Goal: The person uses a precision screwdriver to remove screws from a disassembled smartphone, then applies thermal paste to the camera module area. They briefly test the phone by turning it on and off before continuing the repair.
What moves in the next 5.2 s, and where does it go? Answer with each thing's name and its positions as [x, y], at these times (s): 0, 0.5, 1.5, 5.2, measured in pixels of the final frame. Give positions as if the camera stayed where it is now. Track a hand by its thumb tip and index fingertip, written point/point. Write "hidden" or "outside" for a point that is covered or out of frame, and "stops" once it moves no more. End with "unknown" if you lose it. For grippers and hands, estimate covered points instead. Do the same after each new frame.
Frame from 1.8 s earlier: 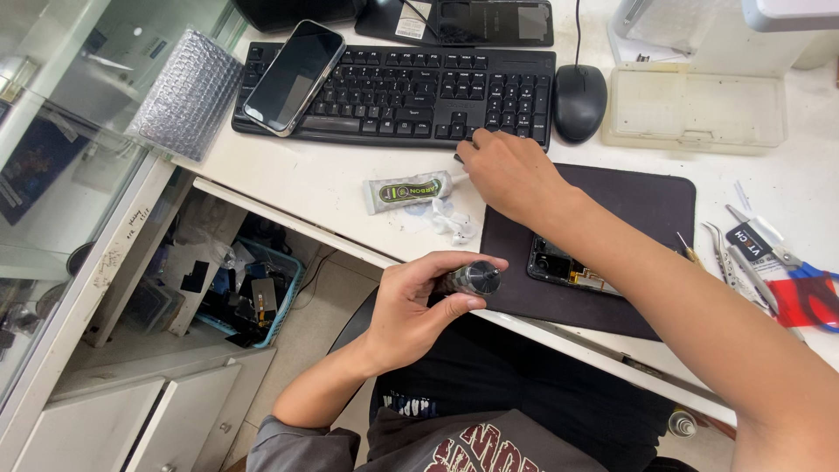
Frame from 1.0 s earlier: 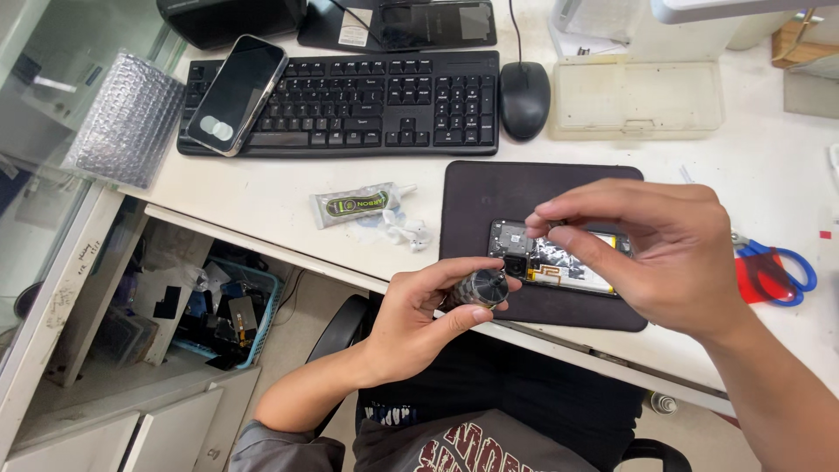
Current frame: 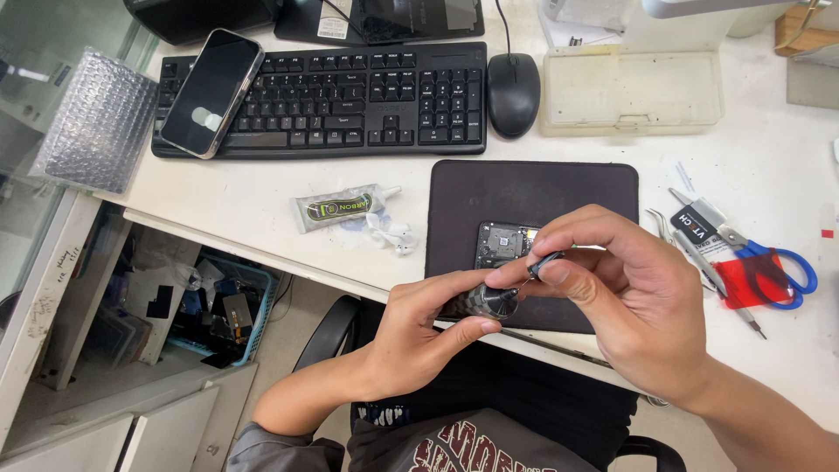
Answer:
black glue tube with bright green label: [482, 302] [482, 302] [482, 304] [469, 199]
small black glue cap: [544, 265] [538, 271] [536, 272] [523, 199]
left hand: [494, 324]/[496, 274] [493, 327]/[496, 275] [491, 327]/[496, 277] [354, 34]/[379, 22]
right hand: [551, 267]/[536, 250] [547, 275]/[533, 257] [543, 277]/[531, 262] [785, 252]/[779, 247]

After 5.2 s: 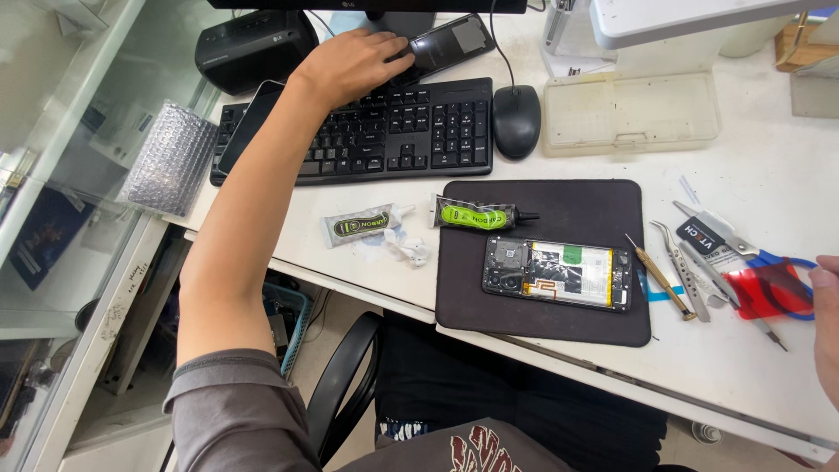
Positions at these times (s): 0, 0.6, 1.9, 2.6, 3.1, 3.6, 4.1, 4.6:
black phone back cover: [443, 46] [409, 61] [543, 231] [530, 210] [533, 204] [532, 207] [546, 206] [577, 197]
left hand: [377, 66]/[400, 55] [363, 74]/[366, 67] [501, 305]/[502, 226] [501, 299]/[504, 243] [502, 305]/[519, 258] [504, 303]/[512, 251] [514, 299]/[525, 247] [518, 298]/[532, 250]
right hand: [822, 277]/[819, 271] [816, 284]/[804, 286] [581, 310]/[581, 238] [577, 315]/[571, 250] [575, 321]/[528, 294] [568, 332]/[529, 297] [554, 324]/[538, 285] [584, 323]/[587, 278]

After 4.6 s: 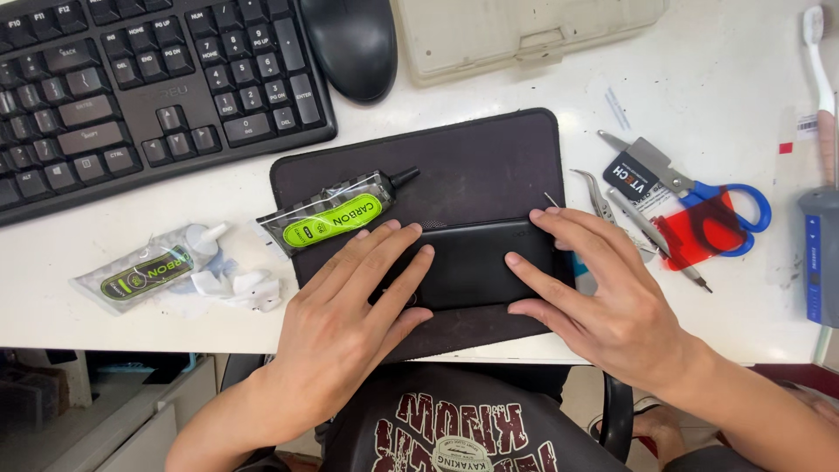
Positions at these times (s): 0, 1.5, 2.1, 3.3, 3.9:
black phone back cover: [480, 265] [500, 257] [481, 274] stops
left hand: [428, 317]/[428, 249] [475, 289]/[493, 232] [454, 296]/[493, 233] [430, 306]/[460, 246] [416, 328]/[434, 274]
right hand: [516, 308]/[510, 257] [523, 278]/[520, 239] [504, 300]/[502, 230] [487, 329]/[435, 306] [476, 331]/[445, 315]

